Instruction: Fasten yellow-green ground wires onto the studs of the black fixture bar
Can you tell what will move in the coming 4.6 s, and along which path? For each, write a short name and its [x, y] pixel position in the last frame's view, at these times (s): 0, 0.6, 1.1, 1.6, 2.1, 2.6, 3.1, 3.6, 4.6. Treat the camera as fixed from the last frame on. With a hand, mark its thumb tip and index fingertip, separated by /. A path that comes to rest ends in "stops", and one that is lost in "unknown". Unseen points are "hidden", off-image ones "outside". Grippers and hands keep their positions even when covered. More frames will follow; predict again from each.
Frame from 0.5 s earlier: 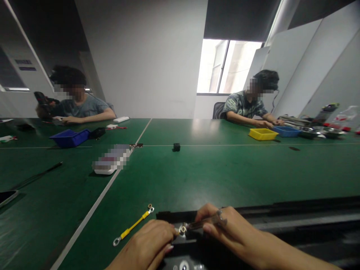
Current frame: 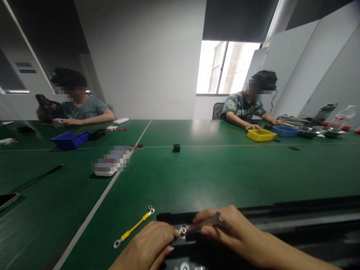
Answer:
small steel open-end wrench: [204, 224] [204, 221] [204, 220] [205, 224] [207, 232] [209, 240] [208, 239] [208, 230] [206, 225]
right hand: [203, 229]/[194, 226] [203, 226]/[193, 226] [203, 224]/[194, 225] [203, 230]/[193, 225] [203, 248]/[194, 232] [202, 260]/[195, 237] [201, 260]/[194, 238] [206, 238]/[198, 234] [208, 232]/[200, 228]

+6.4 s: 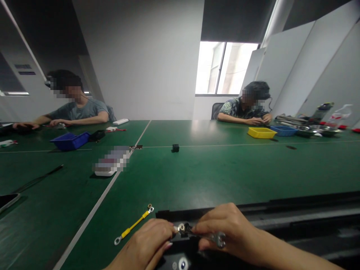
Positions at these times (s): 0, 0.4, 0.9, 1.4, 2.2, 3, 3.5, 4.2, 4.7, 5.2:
small steel open-end wrench: [205, 234] [205, 234] [205, 227] [204, 223] [204, 222] [203, 221] [204, 223] [206, 229] stops
right hand: [200, 253]/[192, 235] [201, 248]/[195, 237] [204, 235]/[197, 234] [205, 227]/[194, 226] [204, 226]/[193, 225] [201, 225]/[191, 225] [200, 231]/[190, 225] [201, 242]/[192, 231] [200, 246]/[192, 231] [200, 249]/[192, 232]

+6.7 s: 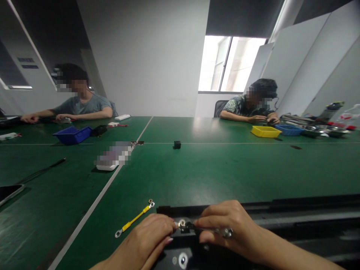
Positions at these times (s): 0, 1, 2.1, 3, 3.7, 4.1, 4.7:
small steel open-end wrench: [210, 230] [209, 225] [206, 216] [203, 212] [202, 212] [202, 212] [205, 220]
right hand: [201, 242]/[194, 229] [203, 236]/[193, 228] [204, 220]/[198, 219] [203, 214]/[194, 215] [201, 215]/[193, 218] [201, 216]/[193, 218] [201, 230]/[192, 220]

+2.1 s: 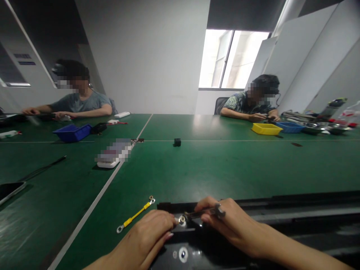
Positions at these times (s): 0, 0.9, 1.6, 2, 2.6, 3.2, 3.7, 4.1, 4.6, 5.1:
small steel open-end wrench: [206, 213] [203, 209] [202, 208] [202, 209] [205, 216] [206, 224] [206, 228] [208, 232] [206, 220] [206, 216]
right hand: [204, 216]/[198, 216] [203, 211]/[195, 212] [201, 212]/[194, 215] [201, 213]/[193, 215] [201, 227]/[192, 217] [199, 234]/[193, 223] [198, 240]/[194, 225] [199, 245]/[195, 229] [200, 227]/[196, 224] [206, 222]/[196, 218]

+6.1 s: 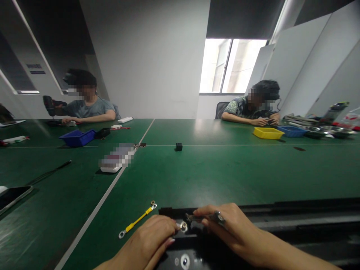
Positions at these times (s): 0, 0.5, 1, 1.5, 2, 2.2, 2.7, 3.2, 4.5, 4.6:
small steel open-end wrench: [205, 218] [206, 215] [205, 217] [203, 215] [206, 219] [207, 221] [207, 227] [207, 215] [204, 213] [204, 213]
right hand: [206, 221]/[195, 217] [207, 221]/[195, 218] [206, 222]/[194, 217] [203, 219]/[194, 219] [203, 226]/[195, 222] [203, 230]/[195, 223] [203, 235]/[197, 228] [206, 221]/[198, 222] [203, 214]/[195, 219] [203, 214]/[195, 218]

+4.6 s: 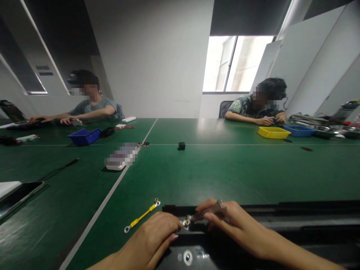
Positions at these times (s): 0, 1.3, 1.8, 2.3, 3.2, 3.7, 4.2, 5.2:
small steel open-end wrench: [207, 212] [207, 215] [208, 218] [208, 219] [211, 220] [210, 218] [209, 216] [211, 215]
right hand: [206, 214]/[198, 218] [206, 219]/[197, 221] [206, 223]/[196, 219] [205, 228]/[197, 220] [206, 225]/[197, 222] [207, 221]/[198, 221] [206, 218]/[195, 216] [208, 217]/[198, 218]

